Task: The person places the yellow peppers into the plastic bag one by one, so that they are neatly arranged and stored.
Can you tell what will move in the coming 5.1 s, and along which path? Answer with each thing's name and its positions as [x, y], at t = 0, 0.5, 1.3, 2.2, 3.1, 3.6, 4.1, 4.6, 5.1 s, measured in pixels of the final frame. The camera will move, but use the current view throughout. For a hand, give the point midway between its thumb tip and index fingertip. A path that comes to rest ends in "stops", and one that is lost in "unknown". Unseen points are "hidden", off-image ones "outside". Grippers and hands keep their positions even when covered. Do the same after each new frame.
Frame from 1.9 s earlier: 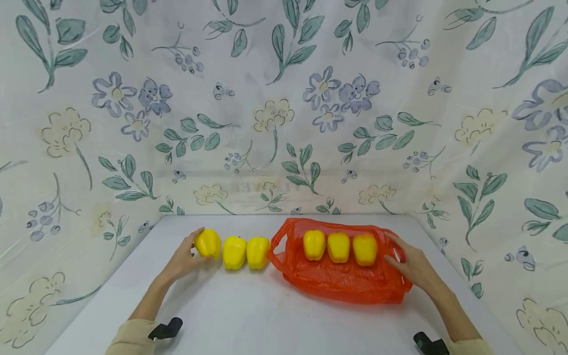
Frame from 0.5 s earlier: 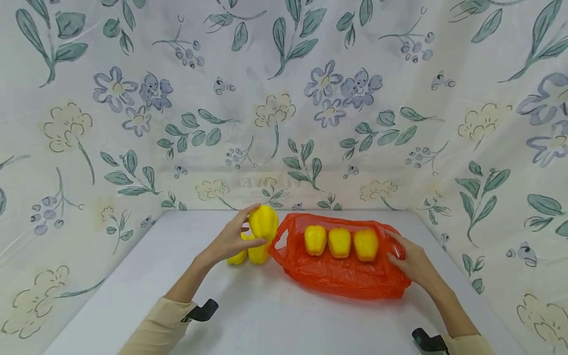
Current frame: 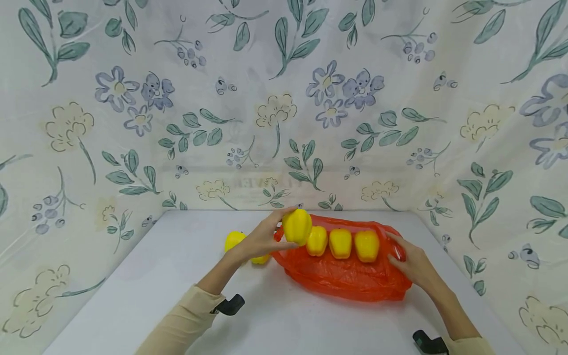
yellow bell pepper: [298, 227] [328, 233] [362, 250] [372, 268] [371, 272] stops
left hand: [291, 227] [323, 232] [356, 250] [367, 268] [366, 274] [365, 274] [328, 251] [259, 234] [233, 242]

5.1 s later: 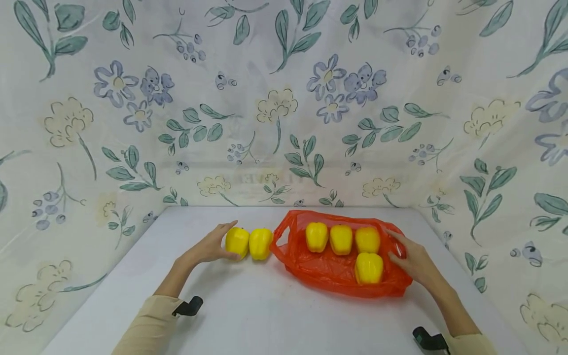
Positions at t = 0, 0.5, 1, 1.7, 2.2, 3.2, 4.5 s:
yellow bell pepper: [237, 243] [237, 242] [238, 242] [236, 241] [238, 227] [279, 235] [316, 248]
left hand: [233, 239] [233, 240] [233, 241] [230, 239] [231, 225] [272, 234] [310, 247]

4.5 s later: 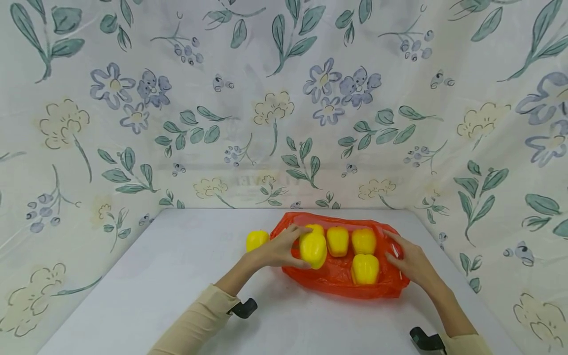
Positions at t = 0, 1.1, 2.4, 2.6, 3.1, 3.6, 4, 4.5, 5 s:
yellow bell pepper: [312, 249] [332, 259] [339, 265] stops
yellow bell pepper: [257, 242] [257, 242] [257, 242] [257, 242] [257, 242] [257, 242] [258, 246] [257, 244] [249, 229]
left hand: [307, 248] [325, 258] [323, 255] [309, 243] [257, 232] [253, 238] [253, 245] [251, 243] [243, 229]

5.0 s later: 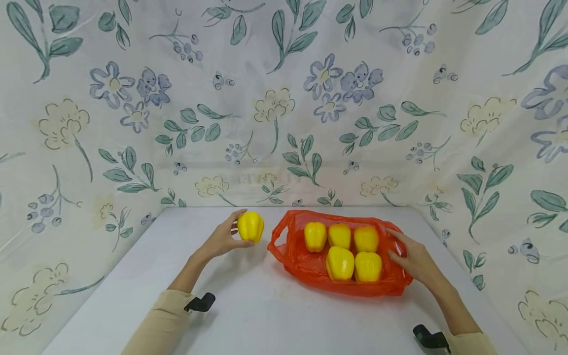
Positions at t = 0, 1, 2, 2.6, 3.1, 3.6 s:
yellow bell pepper: [250, 227] [276, 220] [306, 245] [311, 255] [312, 256] [311, 262]
left hand: [245, 227] [270, 221] [302, 246] [307, 254] [308, 256] [307, 261]

